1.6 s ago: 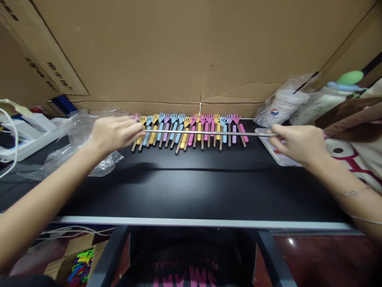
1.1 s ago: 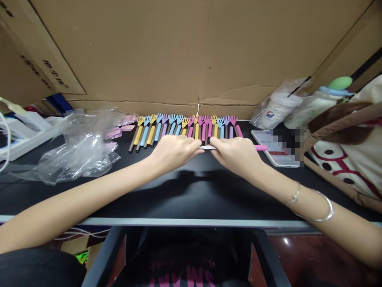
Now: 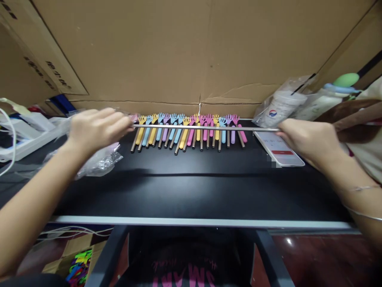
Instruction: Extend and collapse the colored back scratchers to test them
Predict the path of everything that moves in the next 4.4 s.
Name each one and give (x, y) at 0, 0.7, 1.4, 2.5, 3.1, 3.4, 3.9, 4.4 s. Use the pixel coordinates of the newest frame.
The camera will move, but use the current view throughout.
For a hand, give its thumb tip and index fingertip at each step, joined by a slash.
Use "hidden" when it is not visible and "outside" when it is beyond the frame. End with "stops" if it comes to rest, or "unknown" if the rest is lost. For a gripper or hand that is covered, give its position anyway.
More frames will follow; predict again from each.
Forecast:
pink telescopic back scratcher: (212, 128) (215, 130) (215, 142) (216, 132) (224, 135) (222, 146) (219, 153) (219, 141)
left hand: (129, 126)/(120, 128) (106, 124)/(98, 129) (194, 143)/(181, 144) (121, 129)/(109, 133) (128, 127)/(118, 132) (194, 146)/(183, 147) (206, 154)/(194, 152) (161, 138)/(150, 139)
right hand: (274, 131)/(284, 135) (297, 127)/(316, 134) (228, 141)/(233, 142) (286, 133)/(296, 136) (280, 138)/(287, 142) (225, 146)/(227, 145) (207, 152)/(213, 154) (244, 140)/(252, 145)

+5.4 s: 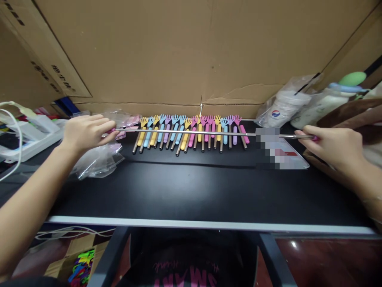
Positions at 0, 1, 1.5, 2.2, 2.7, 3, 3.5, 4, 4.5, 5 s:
pink telescopic back scratcher: (218, 134) (218, 155) (218, 141) (223, 133) (220, 135) (215, 138) (221, 143) (221, 150) (217, 137) (220, 130)
left hand: (116, 129)/(105, 132) (202, 156)/(189, 155) (162, 141)/(151, 140) (115, 129)/(101, 131) (112, 130)/(101, 133) (119, 132)/(107, 135) (194, 144)/(180, 144) (194, 149)/(181, 147) (142, 134)/(130, 135) (118, 124)/(108, 129)
right hand: (296, 139)/(312, 141) (213, 152)/(216, 154) (247, 140)/(254, 143) (305, 135)/(320, 140) (303, 135)/(320, 141) (289, 138)/(304, 143) (229, 145)/(232, 147) (221, 148)/(225, 151) (263, 139)/(276, 144) (295, 134)/(314, 139)

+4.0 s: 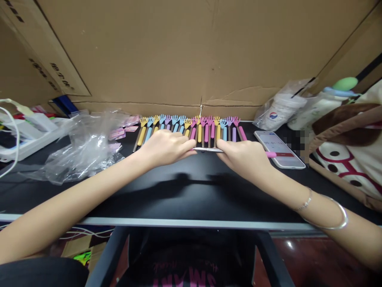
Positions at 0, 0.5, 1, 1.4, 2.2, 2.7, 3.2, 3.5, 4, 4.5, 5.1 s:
pink telescopic back scratcher: (221, 151) (217, 138) (220, 131) (220, 126) (223, 128) (219, 135) (223, 151) (218, 152) (225, 141) (223, 134) (224, 138)
left hand: (194, 150)/(182, 147) (142, 135)/(131, 136) (119, 124)/(108, 129) (92, 119)/(84, 122) (96, 117)/(89, 125) (127, 129)/(117, 133) (188, 146)/(181, 153) (198, 149)/(193, 154) (165, 135)/(155, 139) (110, 128)/(97, 131) unknown
right hand: (221, 149)/(224, 151) (261, 140)/(274, 145) (292, 136)/(310, 140) (306, 128)/(326, 137) (327, 121)/(334, 131) (293, 130)/(305, 138) (236, 147)/(239, 151) (223, 146)/(226, 150) (265, 138)/(274, 143) (308, 136)/(326, 140) (291, 133)/(308, 143)

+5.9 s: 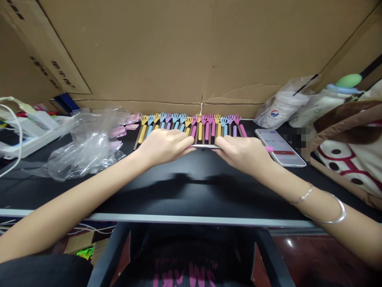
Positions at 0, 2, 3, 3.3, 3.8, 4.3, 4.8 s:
pink telescopic back scratcher: (220, 147) (215, 122) (211, 125) (214, 130) (210, 137) (214, 145) (213, 154)
left hand: (194, 145)/(180, 145) (85, 106)/(81, 110) (100, 102)/(116, 99) (110, 105)/(134, 98) (151, 129)/(153, 106) (182, 151)/(183, 119) (183, 164)/(186, 152)

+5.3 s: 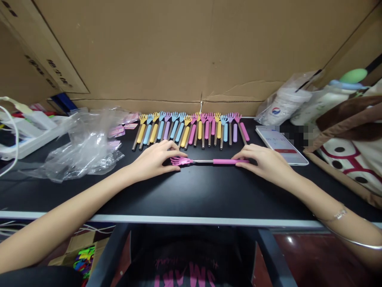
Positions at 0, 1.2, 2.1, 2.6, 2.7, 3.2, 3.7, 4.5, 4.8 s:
pink telescopic back scratcher: (210, 162) (210, 163) (227, 167) (268, 178) (275, 179) (291, 180) (273, 162) (267, 154) (267, 153)
right hand: (236, 162)/(235, 161) (228, 164)/(224, 162) (232, 168)/(229, 167) (276, 181)/(270, 177) (283, 183)/(277, 178) (283, 177)/(282, 171) (266, 159)/(269, 154) (268, 158)/(269, 151) (272, 164)/(267, 153)

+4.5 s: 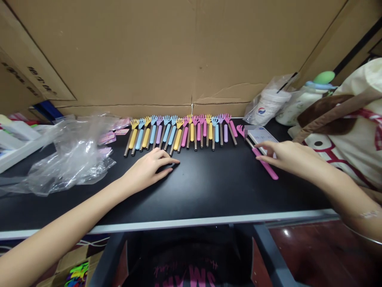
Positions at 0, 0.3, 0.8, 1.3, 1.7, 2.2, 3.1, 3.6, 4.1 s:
pink telescopic back scratcher: (256, 151) (255, 150) (249, 140) (244, 134) (242, 132) stops
pink telescopic back scratcher: (231, 130) (231, 130) (231, 130) (231, 130) (231, 130) (231, 130) (233, 132) (236, 140) (236, 139)
left hand: (171, 168)/(179, 163) (171, 168)/(178, 163) (171, 168)/(179, 163) (170, 168)/(179, 163) (170, 168)/(179, 162) (170, 167)/(179, 162) (170, 167)/(179, 162) (170, 167)/(179, 162) (214, 160)/(223, 143)
right hand: (257, 155)/(257, 149) (261, 161)/(256, 150) (252, 149)/(249, 141) (248, 143)/(246, 138) (246, 141)/(246, 139) (245, 140)/(244, 135) (233, 135)/(234, 130) (236, 143)/(240, 140) (236, 143)/(240, 141)

